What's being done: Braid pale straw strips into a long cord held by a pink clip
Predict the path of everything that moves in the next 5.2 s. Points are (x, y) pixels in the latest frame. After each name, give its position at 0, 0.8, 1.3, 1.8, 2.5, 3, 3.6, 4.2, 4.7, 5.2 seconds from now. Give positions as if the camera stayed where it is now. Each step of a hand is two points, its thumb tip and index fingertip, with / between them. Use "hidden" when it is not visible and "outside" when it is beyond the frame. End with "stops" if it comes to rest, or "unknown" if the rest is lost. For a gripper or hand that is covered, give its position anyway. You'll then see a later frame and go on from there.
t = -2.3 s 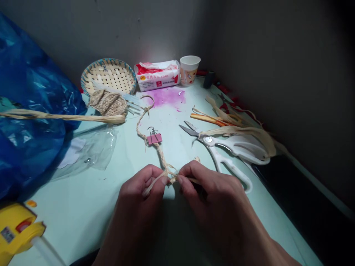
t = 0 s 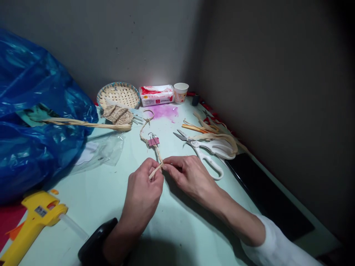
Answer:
left hand: (161, 169)/(160, 175) (157, 174)/(159, 173) (167, 194)/(173, 189) (172, 172)/(167, 175) (170, 166)/(163, 172) (168, 170)/(165, 175) (166, 168)/(164, 173) (162, 173)/(162, 175) (153, 175)/(157, 175) (170, 193)/(175, 197)
right hand: (167, 165)/(163, 174) (170, 169)/(166, 176) (169, 170)/(164, 177) (169, 165)/(163, 172) (171, 167)/(167, 169) (173, 175)/(172, 178) (166, 184)/(167, 186) (162, 168)/(164, 183) (163, 172)/(161, 181) (164, 172)/(161, 182)

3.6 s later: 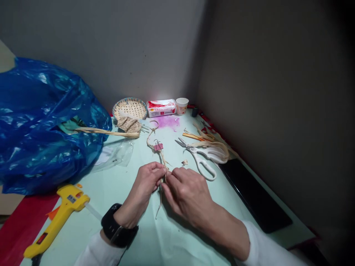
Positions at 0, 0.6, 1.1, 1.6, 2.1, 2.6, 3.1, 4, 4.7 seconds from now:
left hand: (168, 168)/(166, 172) (165, 172)/(165, 174) (158, 174)/(161, 174) (171, 188)/(176, 193) (171, 171)/(169, 172) (165, 172)/(164, 173) (166, 170)/(162, 177) (163, 174)/(160, 181) (161, 173)/(160, 182)
right hand: (168, 180)/(169, 182) (165, 168)/(167, 181) (166, 172)/(164, 179) (166, 170)/(164, 179) (165, 169)/(166, 176) (167, 174)/(165, 178) (167, 172)/(166, 178) (164, 189)/(165, 191) (163, 174)/(161, 180)

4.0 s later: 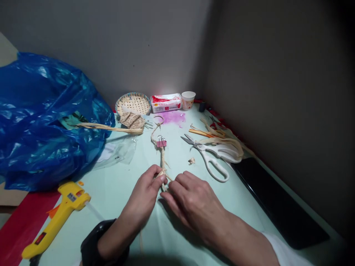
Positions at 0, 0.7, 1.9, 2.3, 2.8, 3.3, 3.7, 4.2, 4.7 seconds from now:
left hand: (168, 174)/(164, 181) (165, 172)/(165, 182) (161, 179)/(165, 185) (167, 196)/(173, 192) (169, 172)/(170, 175) (174, 171)/(168, 177) (173, 170)/(170, 177) (171, 169)/(172, 177) (171, 167)/(172, 175)
right hand: (168, 190)/(170, 193) (168, 174)/(165, 180) (169, 171)/(167, 180) (168, 170)/(164, 179) (168, 166)/(168, 178) (176, 175)/(173, 176) (180, 175)/(181, 185) (175, 175)/(172, 180) (173, 164)/(172, 171)

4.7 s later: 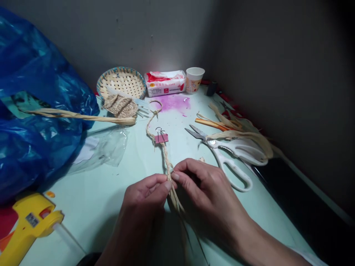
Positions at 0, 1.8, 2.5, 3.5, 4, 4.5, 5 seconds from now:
wide pale straw strip: (251, 135) (251, 135) (251, 135) (255, 170) (258, 203) outside outside
left hand: (177, 178)/(177, 184) (174, 182)/(174, 186) (180, 182)/(172, 187) (177, 183)/(173, 190) (177, 183)/(174, 192) (173, 188)/(172, 193) (174, 188)/(171, 196)
right hand: (178, 171)/(177, 180) (164, 157)/(169, 153) (180, 180)/(173, 182) (230, 145)/(218, 143) (227, 134)/(221, 142) (185, 214)/(189, 214) (177, 198)/(182, 206)

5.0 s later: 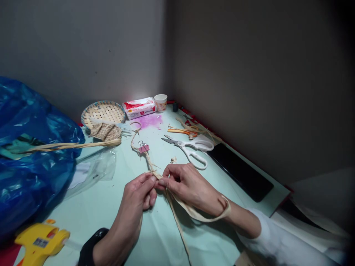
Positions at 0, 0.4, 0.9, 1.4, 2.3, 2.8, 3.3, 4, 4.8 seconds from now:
wide pale straw strip: (194, 214) (196, 214) (200, 217) (198, 199) (239, 211) (175, 202) (173, 200) (172, 204) (172, 205)
right hand: (160, 181)/(165, 187) (163, 188)/(165, 189) (231, 241)/(221, 241) (274, 246)/(260, 250) (249, 145)/(251, 146) (159, 173)/(152, 166) (162, 176)/(155, 165) (162, 179)/(160, 170) (165, 180)/(163, 174)

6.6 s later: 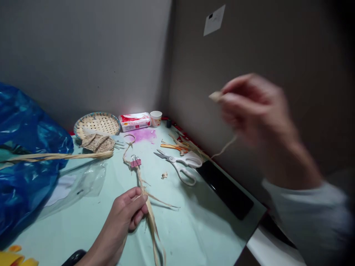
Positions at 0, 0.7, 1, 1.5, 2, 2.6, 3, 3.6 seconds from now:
wide pale straw strip: (155, 228) (157, 225) (157, 222) (164, 221) (181, 226) (194, 226) (192, 233) (165, 261)
thin pale straw strip: (232, 140) (188, 160) stops
right hand: (221, 103)/(215, 98) (153, 184)/(157, 184) (152, 195)/(149, 200) (148, 191)/(149, 196) (153, 192)/(151, 197) (154, 192)/(151, 198) (152, 194)/(155, 202) (153, 202)/(152, 204)

